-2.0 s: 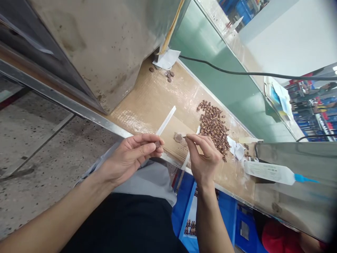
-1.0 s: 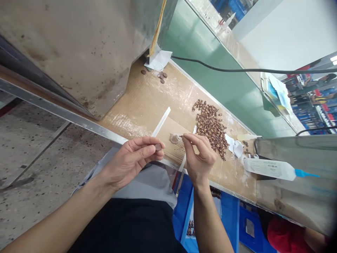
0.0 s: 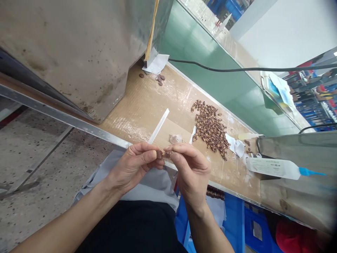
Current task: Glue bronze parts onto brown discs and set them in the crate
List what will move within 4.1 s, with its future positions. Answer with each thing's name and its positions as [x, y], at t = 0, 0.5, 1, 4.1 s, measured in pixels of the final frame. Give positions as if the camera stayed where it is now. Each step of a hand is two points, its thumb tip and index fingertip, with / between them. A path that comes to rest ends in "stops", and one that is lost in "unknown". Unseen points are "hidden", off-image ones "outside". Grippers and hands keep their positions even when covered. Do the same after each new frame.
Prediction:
right hand: [172, 153]/[172, 152] [171, 154]/[170, 151] [170, 157]/[169, 156] [215, 196]/[215, 198]

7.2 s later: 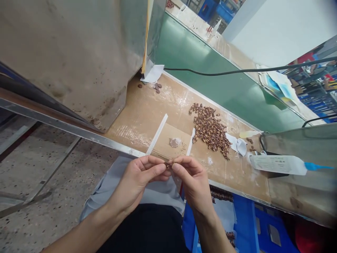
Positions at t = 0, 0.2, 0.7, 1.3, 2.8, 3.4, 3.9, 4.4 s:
brown oval disc: [166, 167] [166, 178] hidden hidden [166, 160] [166, 160] [166, 160] [168, 162]
small bronze part: [170, 164] [170, 173] [201, 150] [177, 141] [176, 155] [173, 157] [172, 159] [173, 162]
left hand: [168, 165]/[165, 165] [168, 177]/[165, 180] [167, 182]/[170, 180] [157, 150]/[157, 146] [165, 159]/[167, 159] [166, 158]/[166, 156] [166, 159]/[166, 157] [168, 160]/[167, 160]
right hand: [174, 166]/[174, 164] [172, 175]/[171, 174] [204, 151]/[204, 149] [184, 142]/[179, 141] [182, 157]/[183, 154] [177, 159]/[178, 155] [176, 161]/[177, 159] [176, 163]/[177, 163]

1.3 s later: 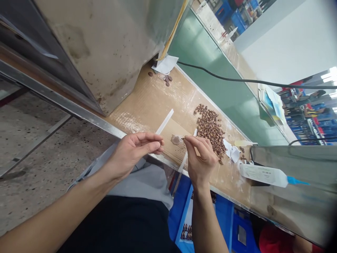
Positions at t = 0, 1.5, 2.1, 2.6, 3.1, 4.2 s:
small bronze part: [182, 138] [184, 152] [180, 154] [179, 155] [181, 159] hidden
left hand: [162, 143]/[161, 140] [173, 154]/[172, 155] [174, 153]/[173, 151] [174, 154]/[172, 153] [177, 156]/[173, 156] [165, 148]/[165, 147]
right hand: [189, 140]/[184, 138] [189, 155]/[191, 152] [184, 156]/[187, 153] [183, 158]/[185, 156] [183, 160]/[187, 160] [225, 168]/[221, 164]

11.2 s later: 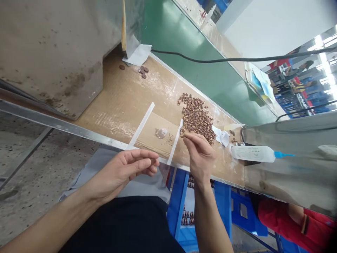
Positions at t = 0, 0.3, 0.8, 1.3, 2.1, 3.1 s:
small bronze part: [182, 136] [165, 133] [161, 133] [169, 134] [157, 152] [155, 154]
left hand: [153, 162]/[157, 159] [146, 159]/[151, 156] [145, 162]/[150, 158] [146, 156]/[149, 152] [149, 154]/[149, 152] [151, 154]/[149, 152]
right hand: [186, 140]/[184, 137] [172, 133]/[165, 132] [169, 135]/[161, 133] [176, 137]/[171, 134] [161, 154]/[162, 151] [161, 157]/[158, 155]

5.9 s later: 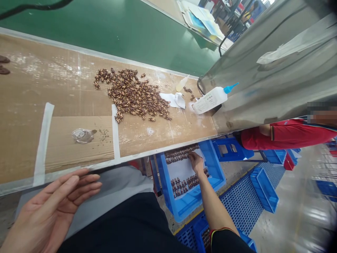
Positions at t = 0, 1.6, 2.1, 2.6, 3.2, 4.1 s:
small bronze part: hidden hidden hidden [120, 131] [60, 141] [54, 146]

